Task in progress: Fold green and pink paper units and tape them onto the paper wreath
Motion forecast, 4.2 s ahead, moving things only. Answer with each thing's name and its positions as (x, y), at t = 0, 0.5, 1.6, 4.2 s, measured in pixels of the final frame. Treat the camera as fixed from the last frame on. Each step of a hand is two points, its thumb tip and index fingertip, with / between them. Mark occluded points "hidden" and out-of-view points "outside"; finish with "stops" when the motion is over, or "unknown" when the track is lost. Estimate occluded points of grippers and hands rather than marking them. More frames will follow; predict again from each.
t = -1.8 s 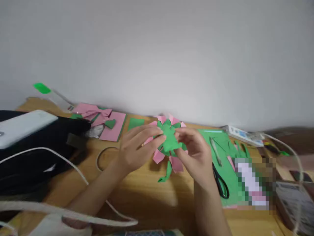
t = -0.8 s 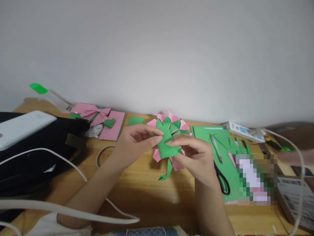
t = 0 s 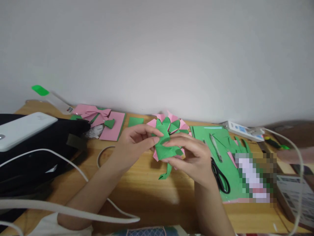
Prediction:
small folded green paper unit: (165, 146) (163, 139) (166, 147) (157, 224)
left hand: (160, 139)/(161, 137) (161, 138)/(160, 123) (165, 147)/(165, 132) (160, 227)/(156, 235)
right hand: (162, 158)/(163, 147) (175, 146)/(167, 137) (166, 159)/(167, 151) (165, 234)/outside

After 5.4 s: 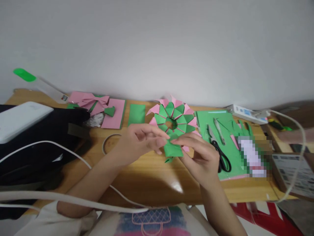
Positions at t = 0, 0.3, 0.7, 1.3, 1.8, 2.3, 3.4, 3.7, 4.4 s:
small folded green paper unit: (173, 146) (170, 147) (170, 146) (173, 139) (172, 137) (171, 139) (169, 147) (169, 145) (170, 142)
left hand: (171, 144)/(168, 141) (169, 142)/(168, 141) (169, 142)/(170, 140) (173, 147)/(175, 138) (168, 143)/(172, 132) (167, 140)/(168, 145) (178, 156)/(168, 160) (175, 151)/(167, 156) (173, 148)/(167, 155)
right hand: (178, 148)/(172, 145) (177, 151)/(168, 145) (177, 152)/(171, 150) (175, 146)/(177, 144) (170, 143)/(173, 144) (169, 143)/(171, 151) (176, 144)/(174, 149) (177, 143)/(176, 146) (179, 139)/(177, 149)

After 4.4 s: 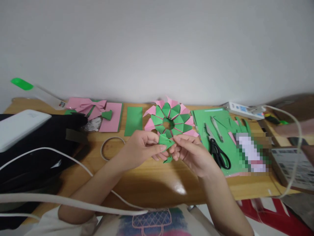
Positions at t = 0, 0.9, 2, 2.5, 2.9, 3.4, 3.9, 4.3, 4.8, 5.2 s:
small folded green paper unit: (165, 141) (174, 149) (175, 148) (174, 139) (165, 137) (158, 121) (157, 119) (157, 119) (159, 120) (160, 127)
left hand: (169, 147)/(164, 154) (175, 155)/(172, 160) (174, 150)/(175, 159) (164, 144)/(170, 137) (163, 142)/(166, 127) (162, 124)/(162, 128) (163, 123)/(160, 126) (162, 122)/(158, 126) (163, 122)/(161, 127) (160, 122)/(161, 126)
right hand: (174, 137)/(173, 147) (181, 148)/(181, 154) (181, 150)/(179, 142) (181, 146)/(180, 137) (168, 139)/(169, 141) (166, 119)/(165, 126) (162, 117)/(163, 123) (163, 119)/(162, 124) (164, 119)/(163, 124) (165, 124)/(166, 133)

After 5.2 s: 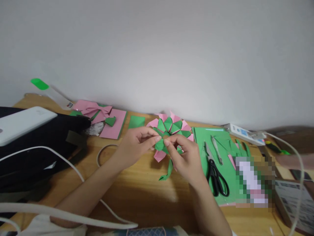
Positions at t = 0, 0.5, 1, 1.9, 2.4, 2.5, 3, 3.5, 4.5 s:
small folded green paper unit: (160, 144) (161, 144) (164, 148) (166, 149) (166, 149) (165, 148) (163, 141) (159, 140) hidden
thin roll of double-sided tape: (109, 157) (109, 157) (109, 157) (109, 157) (109, 157) (109, 157) (109, 157) (109, 157) (102, 178)
left hand: (161, 138)/(162, 142) (161, 138)/(160, 144) (162, 143)/(161, 151) (163, 146)/(165, 146) (163, 144)/(165, 150) (162, 143)/(162, 151) (163, 135)/(162, 139) (158, 145)/(162, 144) (100, 185)/(101, 184)
right hand: (166, 141)/(166, 150) (166, 142)/(166, 149) (169, 148)/(165, 153) (172, 148)/(170, 155) (170, 147)/(169, 150) (169, 146)/(169, 151) (166, 139)/(164, 141) (159, 140)/(163, 146) (117, 171)/(111, 156)

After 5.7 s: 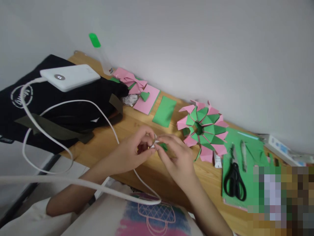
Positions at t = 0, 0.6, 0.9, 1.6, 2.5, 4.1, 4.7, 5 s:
thin roll of double-sided tape: (153, 144) (155, 139) (155, 140) (153, 175) (157, 176) (158, 152) (154, 151) (146, 162)
left hand: (154, 149)/(153, 142) (157, 140)/(156, 141) (155, 140)/(156, 144) (157, 167)/(153, 172) (154, 169)/(159, 173) (157, 150)/(164, 140) (152, 154)/(159, 152) (148, 156)/(152, 151)
right hand: (158, 145)/(155, 143) (158, 142)/(161, 130) (159, 141)/(154, 139) (168, 181)/(155, 172) (165, 188)/(152, 181) (164, 150)/(163, 156) (160, 152)/(156, 157) (162, 176)/(160, 172)

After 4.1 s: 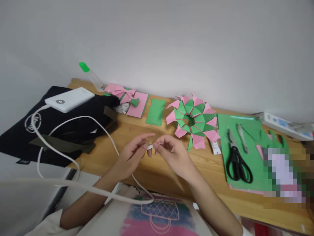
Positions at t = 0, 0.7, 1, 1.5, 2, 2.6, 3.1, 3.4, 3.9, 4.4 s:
small folded green paper unit: (158, 142) (158, 142) (158, 142) (158, 142) (168, 135) (161, 141) (159, 139) (159, 138) (158, 140) (158, 141)
thin roll of double-sided tape: (149, 147) (147, 148) (139, 158) (123, 132) stops
left hand: (147, 145)/(154, 135) (144, 150)/(151, 147) (140, 151)/(144, 146) (130, 133)/(131, 130) (151, 139)/(153, 133) (157, 145)/(161, 143) (157, 139)/(158, 140) (157, 141)/(160, 137) (158, 143)/(161, 135) (159, 151)/(162, 136)
right hand: (154, 144)/(153, 149) (151, 146)/(149, 152) (154, 166)/(153, 165) (152, 155)/(148, 149) (159, 145)/(160, 132) (157, 146)/(164, 128) (159, 146)/(164, 130) (165, 141)/(165, 130) (162, 143)/(164, 131) (162, 144)/(164, 131)

